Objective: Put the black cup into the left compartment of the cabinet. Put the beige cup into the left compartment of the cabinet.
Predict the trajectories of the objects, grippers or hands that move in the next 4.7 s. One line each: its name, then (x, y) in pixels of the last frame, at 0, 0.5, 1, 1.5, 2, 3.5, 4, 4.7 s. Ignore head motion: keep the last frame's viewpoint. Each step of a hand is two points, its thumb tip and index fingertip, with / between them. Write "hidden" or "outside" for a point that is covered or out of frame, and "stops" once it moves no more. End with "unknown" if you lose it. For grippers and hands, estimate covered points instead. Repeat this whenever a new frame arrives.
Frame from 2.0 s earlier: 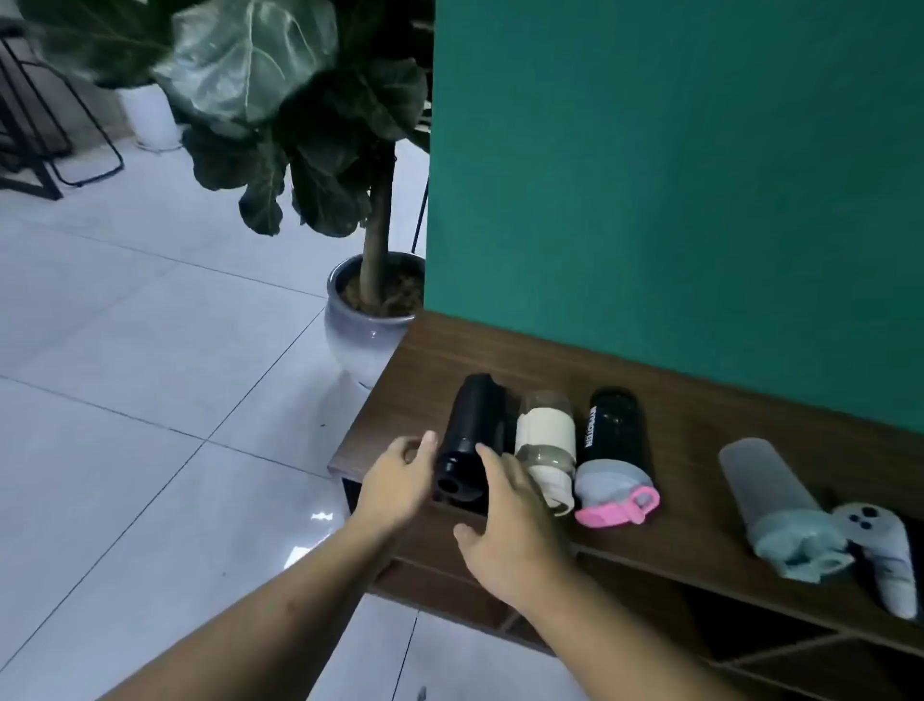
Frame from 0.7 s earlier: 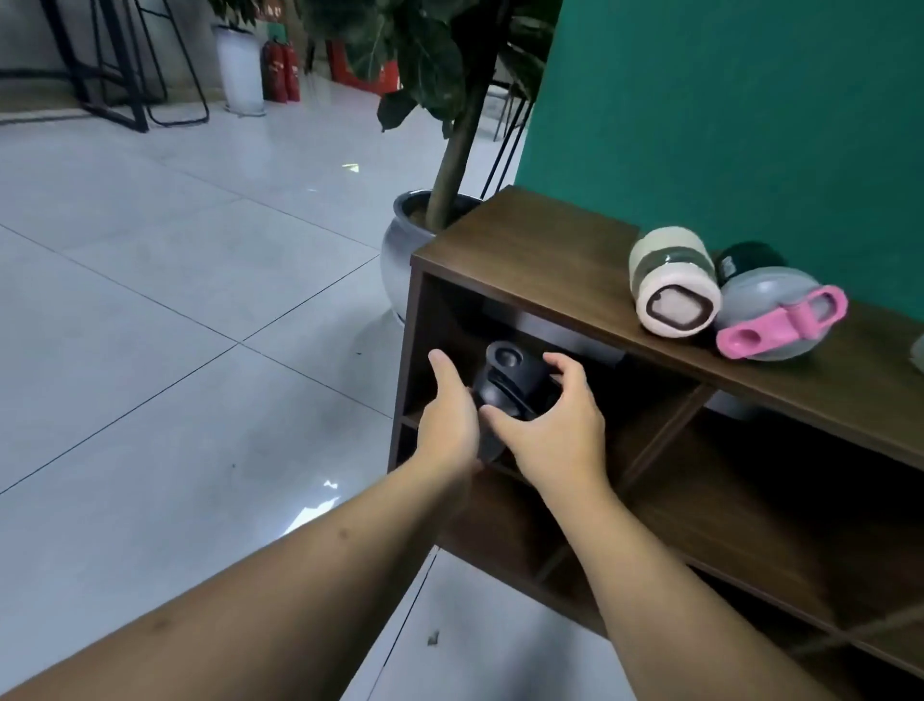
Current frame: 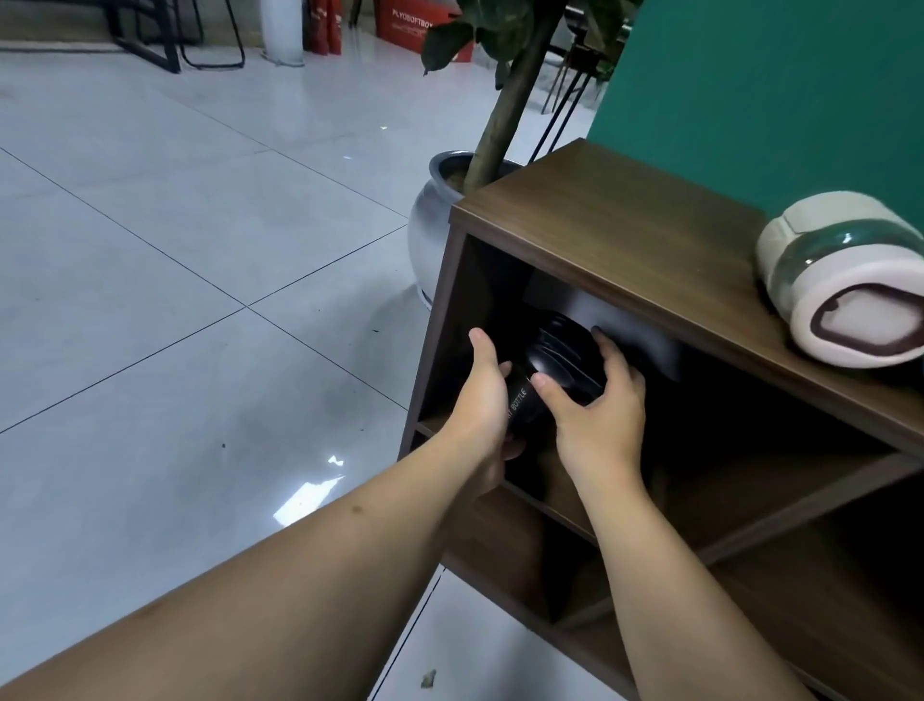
glass cup with beige sleeve and lid: (845, 275) (845, 275) (845, 275) (815, 266) outside (619, 436) (620, 427) (659, 418)
left hand: (477, 333)/(518, 364) (475, 347)/(522, 370) (653, 243)/(720, 329) (850, 135)/outside outside (574, 418)/(620, 448) (584, 420)/(639, 466) (719, 400)/(749, 441)
right hand: (537, 380)/(589, 333) (542, 385)/(600, 329) (685, 407)/(693, 366) (842, 333)/outside outside (613, 443)/(657, 438) (592, 496)/(647, 453) (709, 458)/(687, 448)

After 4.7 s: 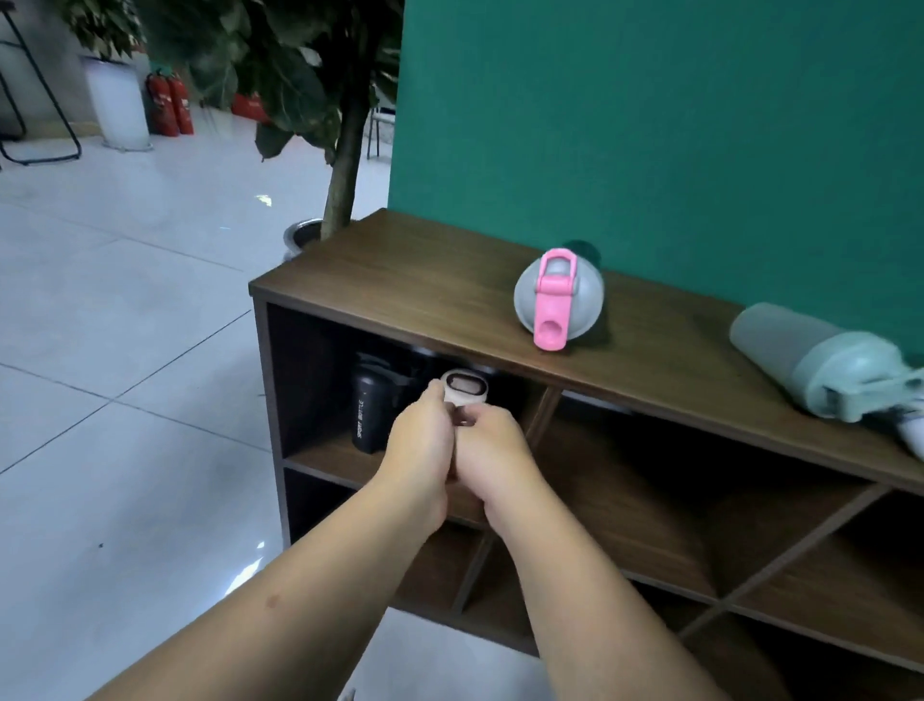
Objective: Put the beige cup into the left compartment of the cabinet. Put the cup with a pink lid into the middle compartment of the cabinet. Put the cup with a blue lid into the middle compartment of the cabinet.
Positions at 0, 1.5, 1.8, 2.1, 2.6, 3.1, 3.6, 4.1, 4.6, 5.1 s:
dark shaker cup with pink and grey lid: (560, 293) (650, 477) (642, 507) (629, 487) (603, 467) (603, 455) stops
translucent shaker cup with blue lid: (820, 361) (820, 361) (820, 361) (820, 361) (820, 361) (820, 361) (820, 361) (786, 350) (783, 370) (680, 561)
left hand: (444, 379)/(476, 401) (568, 370)/(664, 417) (563, 443)/(632, 461) (559, 449)/(599, 469) (552, 450)/(558, 455) (551, 456)/(565, 462) (671, 459)/(720, 486) (709, 406)/(738, 432) (683, 380)/(708, 415) (653, 555)/(673, 593)
right hand: (441, 416)/(434, 414) (626, 502)/(640, 469) (611, 526)/(638, 484) (601, 497)/(641, 477) (579, 477)/(623, 465) (575, 503)/(624, 460) (704, 473)/(706, 457) (796, 344)/(892, 353) (885, 449)/outside (716, 581)/(797, 502)

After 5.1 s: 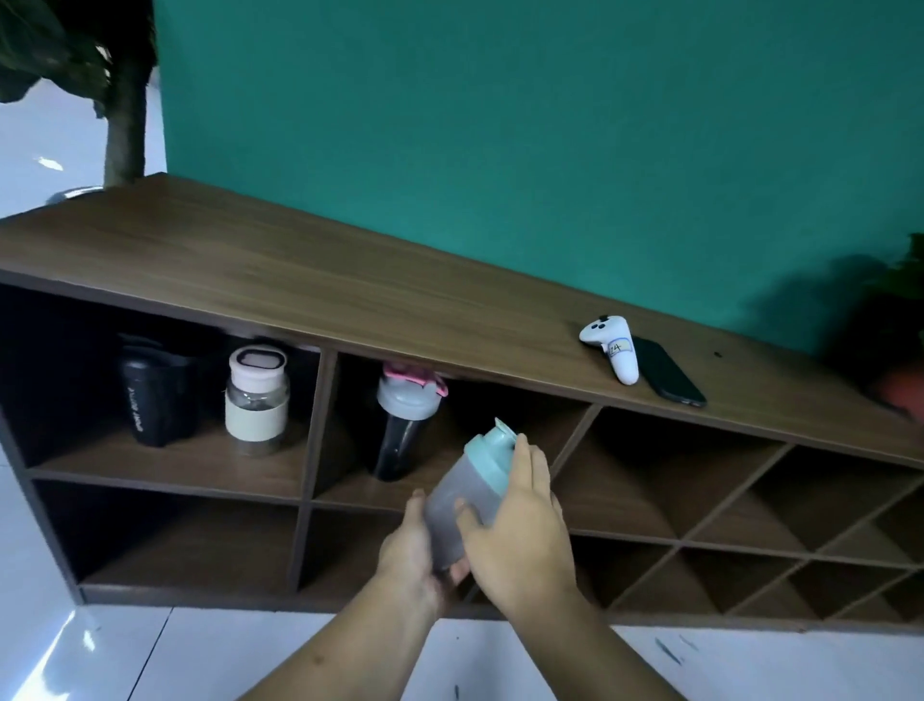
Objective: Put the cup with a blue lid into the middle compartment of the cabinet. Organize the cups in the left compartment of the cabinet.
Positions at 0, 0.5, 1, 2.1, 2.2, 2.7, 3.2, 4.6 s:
translucent shaker cup with blue lid: (469, 494) (482, 445) (468, 433) stops
left hand: (432, 491)/(452, 521) (453, 459)/(466, 473) (450, 450)/(466, 457) (437, 433)/(451, 439) (434, 430)/(450, 438) (428, 452)/(448, 469) (390, 432)/(395, 424) (163, 395)/(213, 402)
right hand: (464, 499)/(526, 424) (465, 455)/(480, 397) (459, 449)/(468, 395) (444, 469)/(485, 450) (447, 474)/(487, 448) (436, 480)/(443, 470) (378, 460)/(404, 434) (226, 419)/(261, 356)

